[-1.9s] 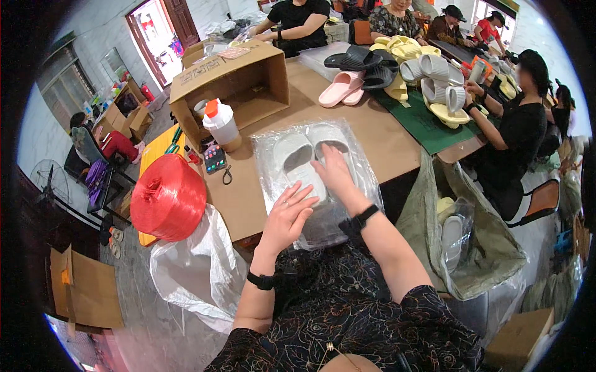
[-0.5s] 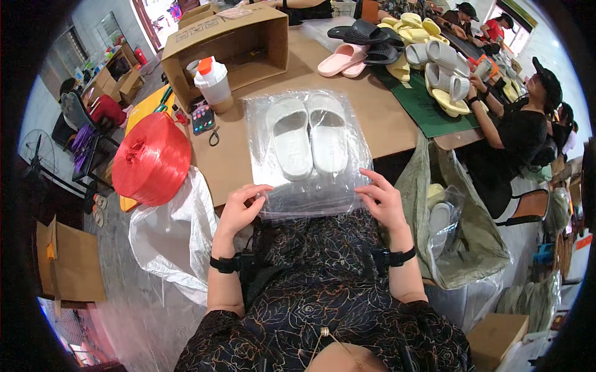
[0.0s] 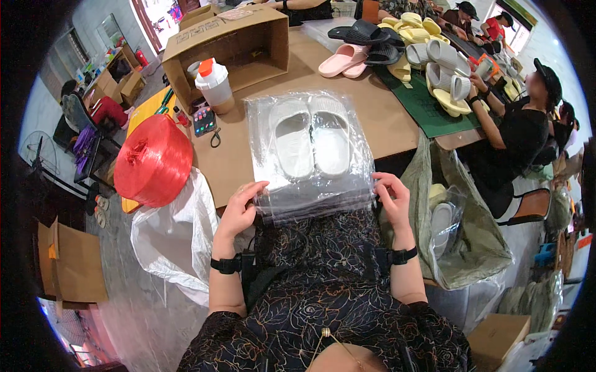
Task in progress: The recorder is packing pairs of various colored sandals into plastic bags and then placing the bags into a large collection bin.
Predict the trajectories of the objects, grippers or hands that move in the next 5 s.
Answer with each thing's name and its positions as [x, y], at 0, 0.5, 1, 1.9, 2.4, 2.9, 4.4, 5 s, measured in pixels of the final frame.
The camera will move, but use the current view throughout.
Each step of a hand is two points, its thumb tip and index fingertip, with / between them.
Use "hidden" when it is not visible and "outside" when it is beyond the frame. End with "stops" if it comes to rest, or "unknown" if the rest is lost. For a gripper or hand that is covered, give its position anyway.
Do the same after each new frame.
left hand: [257, 199]/[267, 185] [265, 181]/[268, 185] [277, 173]/[273, 160] [304, 180]/[304, 159] [308, 180]/[305, 160] [317, 180]/[313, 158] [306, 183]/[302, 162] [300, 183]/[302, 161]
right hand: [380, 184]/[377, 184] [378, 154]/[376, 158] [369, 152]/[371, 155] [314, 179]/[321, 156] [358, 164]/[369, 144] [344, 169]/[351, 151] [332, 172]/[340, 153] [298, 178]/[309, 153]

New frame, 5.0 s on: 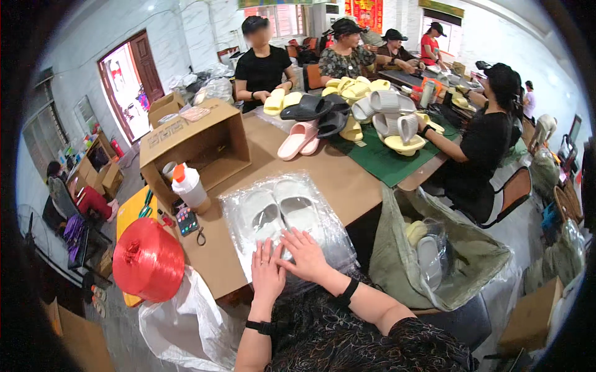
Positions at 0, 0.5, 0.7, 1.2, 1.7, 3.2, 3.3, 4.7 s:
pair of white sandals in clear plastic bag: [281, 219] [282, 219] [280, 218] [281, 220] [281, 223] [325, 213] [330, 213] [418, 241]
left hand: [284, 264]/[280, 244] [285, 263]/[278, 245] [286, 264]/[276, 244] [285, 268]/[260, 243] [285, 268]/[261, 243] [285, 272]/[256, 245] [284, 272]/[255, 246] [273, 283]/[252, 253]
right hand: [280, 260]/[284, 235] [285, 242]/[296, 224] [280, 238]/[295, 224] [287, 233]/[295, 223] [305, 247]/[304, 234] [324, 209]/[332, 211] [332, 210]/[340, 212] [403, 256]/[405, 250]

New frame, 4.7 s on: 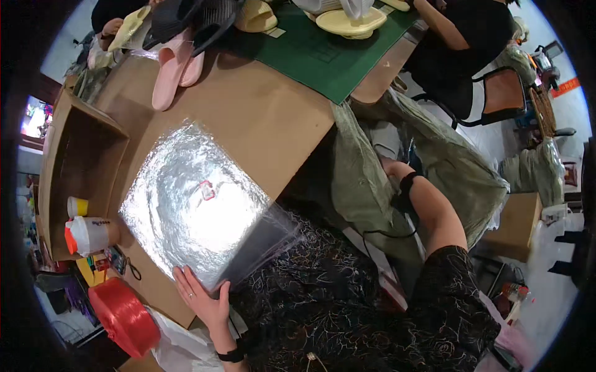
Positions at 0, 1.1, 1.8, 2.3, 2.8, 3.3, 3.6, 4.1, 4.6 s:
green woven sack: [417, 172] [417, 172] [410, 175] [410, 176] [410, 187] [408, 186] [412, 181] [416, 179] [426, 173]
right hand: [371, 166]/[371, 155] [347, 153]/[340, 152] [355, 168]/[344, 165] [387, 180]/[389, 179] [405, 195]/[410, 190] [415, 197]/[419, 193] [447, 161]/[446, 161] [484, 173]/[487, 169] [358, 224]/[366, 199]

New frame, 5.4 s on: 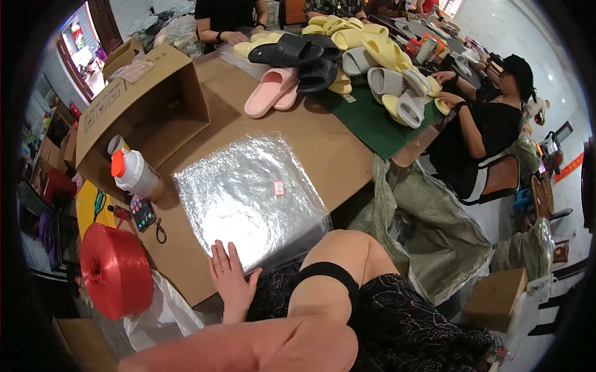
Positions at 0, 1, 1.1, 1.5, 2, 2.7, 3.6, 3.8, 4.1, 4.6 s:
black slide sandal: [283, 52] [283, 52] [283, 52] [281, 54] [295, 70] [320, 47] [258, 234] [258, 234] [267, 213] [371, 214]
black slide sandal: [319, 47] [319, 47] [319, 47] [312, 45] [316, 46] [351, 65] [296, 191] [292, 190] [297, 181] [389, 181]
left hand: [258, 269]/[229, 244] [260, 273]/[231, 247] [260, 272]/[231, 246] [263, 274]/[233, 249] [261, 273]/[233, 247] [260, 263]/[230, 239] [256, 262]/[231, 237] [253, 262]/[227, 236] [262, 259]/[230, 233] [256, 231]/[211, 218]

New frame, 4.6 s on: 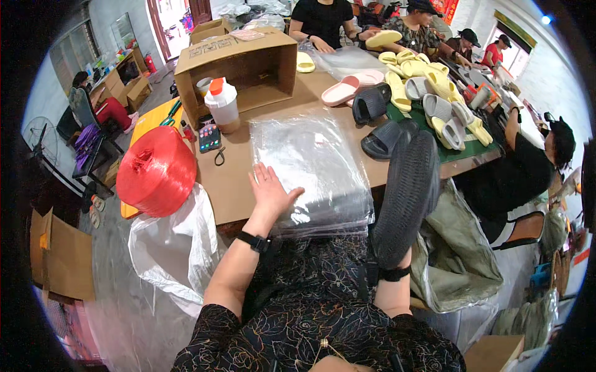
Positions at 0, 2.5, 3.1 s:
black slide sandal: [406, 200] [432, 244] [390, 177]
black slide sandal: [426, 181] [450, 248] [418, 171]
bundle of clear plastic bags: [529, 128] [447, 127] [377, 70]
left hand: [303, 190]/[268, 166] [421, 146]/[419, 136] [299, 42]/[309, 47]
right hand: [400, 198]/[401, 185] [422, 258]/[418, 244] [408, 171]/[415, 175]

